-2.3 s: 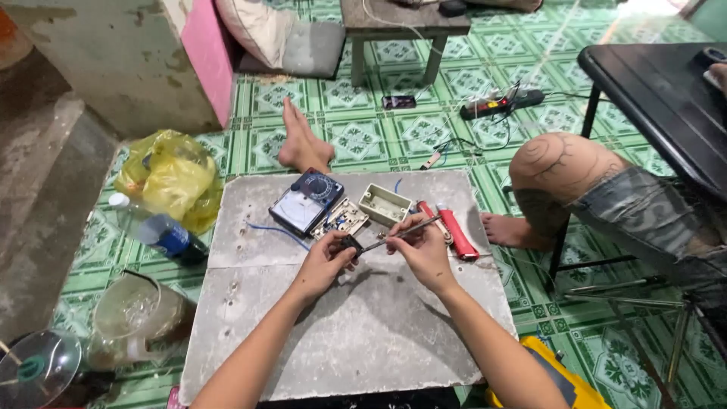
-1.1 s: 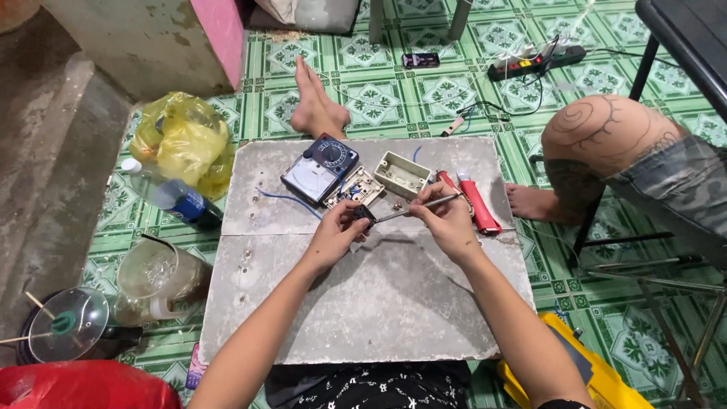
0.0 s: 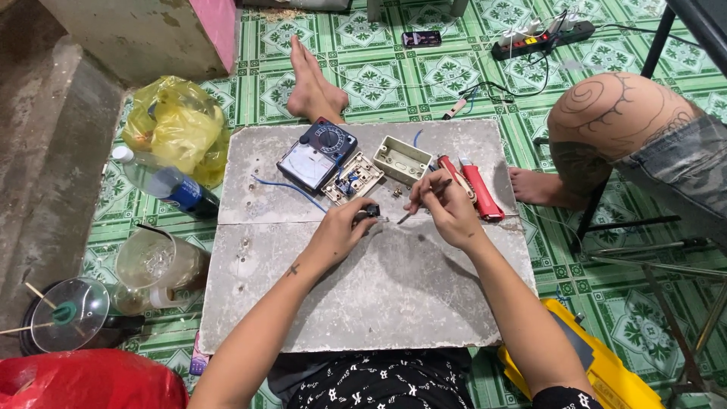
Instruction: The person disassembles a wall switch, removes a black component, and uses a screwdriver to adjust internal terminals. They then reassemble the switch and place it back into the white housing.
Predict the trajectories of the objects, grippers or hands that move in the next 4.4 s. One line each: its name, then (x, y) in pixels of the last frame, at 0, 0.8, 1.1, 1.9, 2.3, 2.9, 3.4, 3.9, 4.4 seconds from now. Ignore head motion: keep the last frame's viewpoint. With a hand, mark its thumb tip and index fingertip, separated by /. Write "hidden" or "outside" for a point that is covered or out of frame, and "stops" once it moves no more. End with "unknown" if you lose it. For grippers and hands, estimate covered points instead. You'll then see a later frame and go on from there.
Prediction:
thin metal screwdriver: (424, 202) (415, 204) (412, 203) (413, 204) (409, 203) (431, 188) (423, 204) (439, 177) hidden
black switch component: (368, 212) (374, 220) (371, 220) (368, 205) (361, 198) (366, 210) (383, 227) (394, 223) (424, 197)
small brass terminal: hidden hidden hidden (377, 230) (384, 216) (400, 201) stops
left hand: (373, 222)/(375, 206) (376, 218)/(373, 212) (372, 215)/(371, 207) (360, 200)/(369, 192) (354, 197)/(361, 182) (360, 205)/(367, 189) (383, 231)/(387, 217) (396, 233)/(402, 224) (416, 212)/(424, 202)
right hand: (423, 190)/(424, 191) (409, 195)/(407, 194) (408, 194)/(406, 195) (413, 192)/(408, 192) (401, 198)/(401, 196) (442, 175)/(440, 173) (421, 186)/(412, 185) (440, 178)/(434, 180) (432, 203)/(436, 187)

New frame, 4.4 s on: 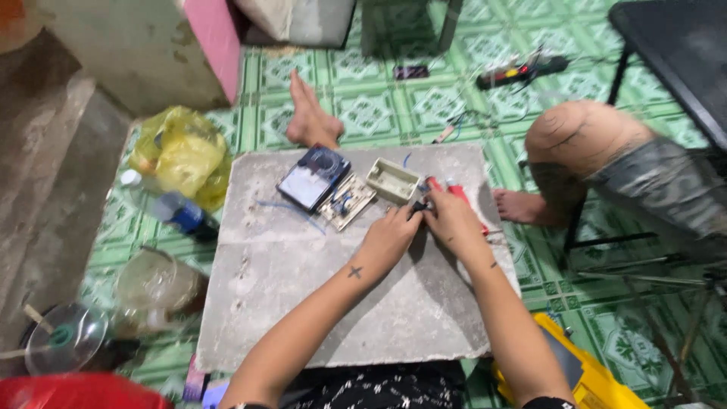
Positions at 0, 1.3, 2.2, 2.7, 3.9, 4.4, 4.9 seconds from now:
thin metal screwdriver: hidden (426, 189) (389, 220) (378, 231) stops
white wall switch plate: (346, 202) (356, 201) (358, 216) stops
left hand: (410, 225)/(417, 215) (352, 217)/(344, 207) (342, 217)/(346, 211) (343, 220)/(349, 214) stops
right hand: (425, 216)/(429, 201) (452, 174)/(447, 185) (411, 225)/(400, 226) (392, 231)/(385, 231) stops

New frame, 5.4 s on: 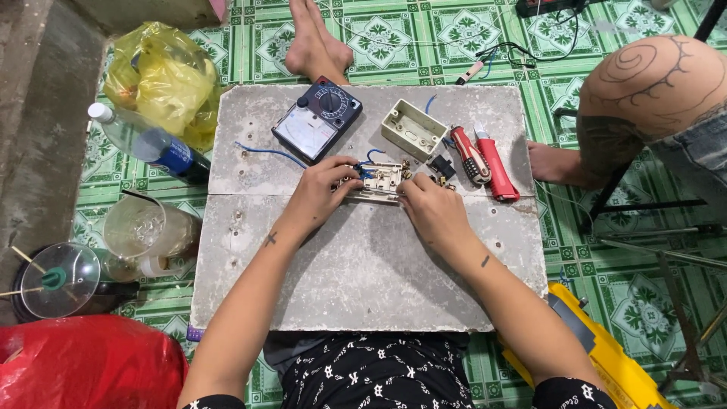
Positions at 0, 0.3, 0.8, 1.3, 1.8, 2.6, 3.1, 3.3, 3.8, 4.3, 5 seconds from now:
thin metal screwdriver: (386, 197) (386, 196) (384, 192) (382, 193) (381, 191) (368, 203) (368, 202) (364, 208) (408, 167) (381, 180) (375, 187)
white wall switch plate: (373, 183) (373, 184) (371, 180) (373, 184) (370, 182) (381, 183) (383, 183) (380, 188) (371, 195) (367, 195) (362, 203)
short blue wire: (363, 173) (366, 174) (360, 158) (362, 141) stops
short blue wire: (374, 153) (374, 154) (370, 150) (374, 156) (372, 155) (381, 160) (380, 165) (380, 166) (372, 168) (358, 162) (360, 164)
left hand: (357, 180)/(358, 179) (358, 180)/(360, 181) (354, 167)/(353, 166) (357, 170)/(357, 136) (353, 194)/(362, 158) (365, 201)/(370, 170) (359, 208)/(368, 173) (360, 211)/(368, 179) (359, 207)/(361, 173) (353, 175)/(353, 171) (350, 178)/(354, 173)
right hand: (400, 198)/(402, 188) (399, 195)/(401, 190) (396, 196)/(400, 191) (394, 197)/(398, 192) (395, 195)/(395, 189) (382, 208)/(378, 194) (386, 208)/(382, 198) (378, 214)/(381, 202) (411, 186)/(413, 166) (400, 191)/(394, 183) (393, 202)/(385, 188)

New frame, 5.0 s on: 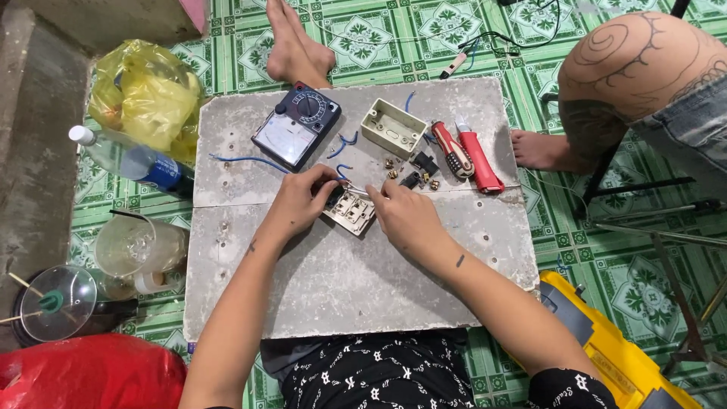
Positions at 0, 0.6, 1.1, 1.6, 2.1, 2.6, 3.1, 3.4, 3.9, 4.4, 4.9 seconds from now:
thin metal screwdriver: (360, 191) (363, 192) (365, 190) (367, 182) (366, 186) (365, 187) (365, 186) (363, 186) (383, 191) (380, 188) (385, 192)
right hand: (379, 205)/(370, 192) (376, 202)/(377, 196) (378, 195)/(379, 197) (376, 190)/(377, 192) (381, 190)/(378, 194) (366, 195)/(374, 192) (370, 193)/(374, 189) (364, 193)/(369, 185) (370, 188)/(375, 193) stops

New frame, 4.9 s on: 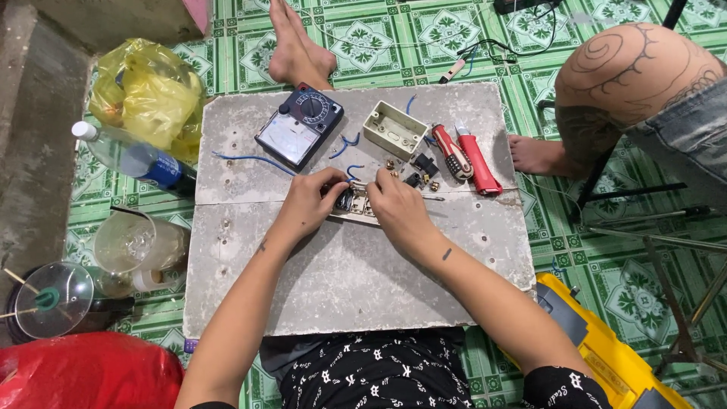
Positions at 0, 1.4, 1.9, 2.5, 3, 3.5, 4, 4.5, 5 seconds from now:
thin metal screwdriver: (386, 191) (394, 192) (396, 190) (398, 195) (399, 196) (397, 195) (401, 189) (396, 172) (403, 170)
white wall switch plate: (353, 203) (355, 208) (355, 207) (360, 207) (359, 208) (358, 208) (358, 208) (341, 192) (340, 187)
left hand: (344, 185)/(347, 181) (346, 188)/(350, 186) (346, 183)/(353, 180) (347, 179)/(351, 155) (352, 219)/(354, 188) (352, 218)/(355, 187) (353, 219)/(355, 187) (343, 204)/(347, 174) (342, 196)/(352, 167)
right hand: (373, 188)/(376, 192) (365, 194)/(370, 187) (365, 191)/(372, 190) (381, 194)/(375, 185) (377, 198)/(376, 194) (375, 196)/(383, 196) (375, 191)/(379, 189) (391, 176)/(393, 169) (401, 174)/(402, 164)

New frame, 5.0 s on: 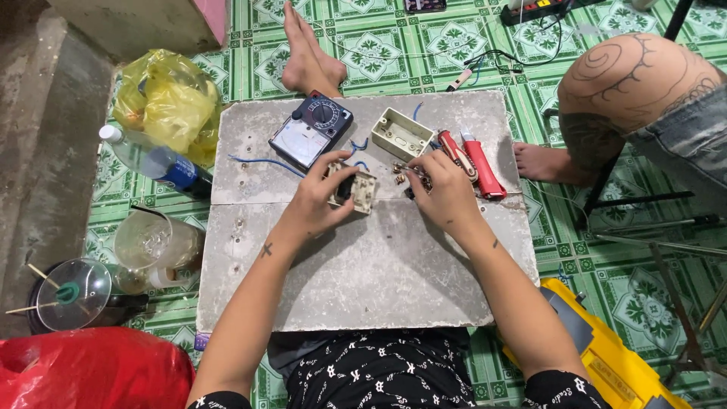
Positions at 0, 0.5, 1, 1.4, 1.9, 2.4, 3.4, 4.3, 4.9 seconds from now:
thin metal screwdriver: (410, 173) (397, 242) (407, 217) (392, 188) (384, 205) (380, 209) hidden hidden hidden
white wall switch plate: (349, 187) (335, 177) (317, 219) (346, 214) (373, 222) (371, 223) (374, 227) (379, 230) (380, 229)
left hand: (351, 197)/(361, 169) (336, 185)/(338, 157) (311, 228)/(313, 198) (338, 232)/(334, 200) (373, 244)/(373, 206) (367, 234)/(369, 219) (368, 233)/(368, 230) (372, 230)/(366, 229) (377, 235)/(364, 226)
right hand: (408, 176)/(409, 167) (381, 273)/(378, 256) (393, 226)/(390, 221) (394, 194)/(385, 180) (380, 203)/(378, 205) (372, 211)/(372, 210) (367, 218)/(368, 222) (361, 217)/(353, 197) (359, 217)/(363, 210)

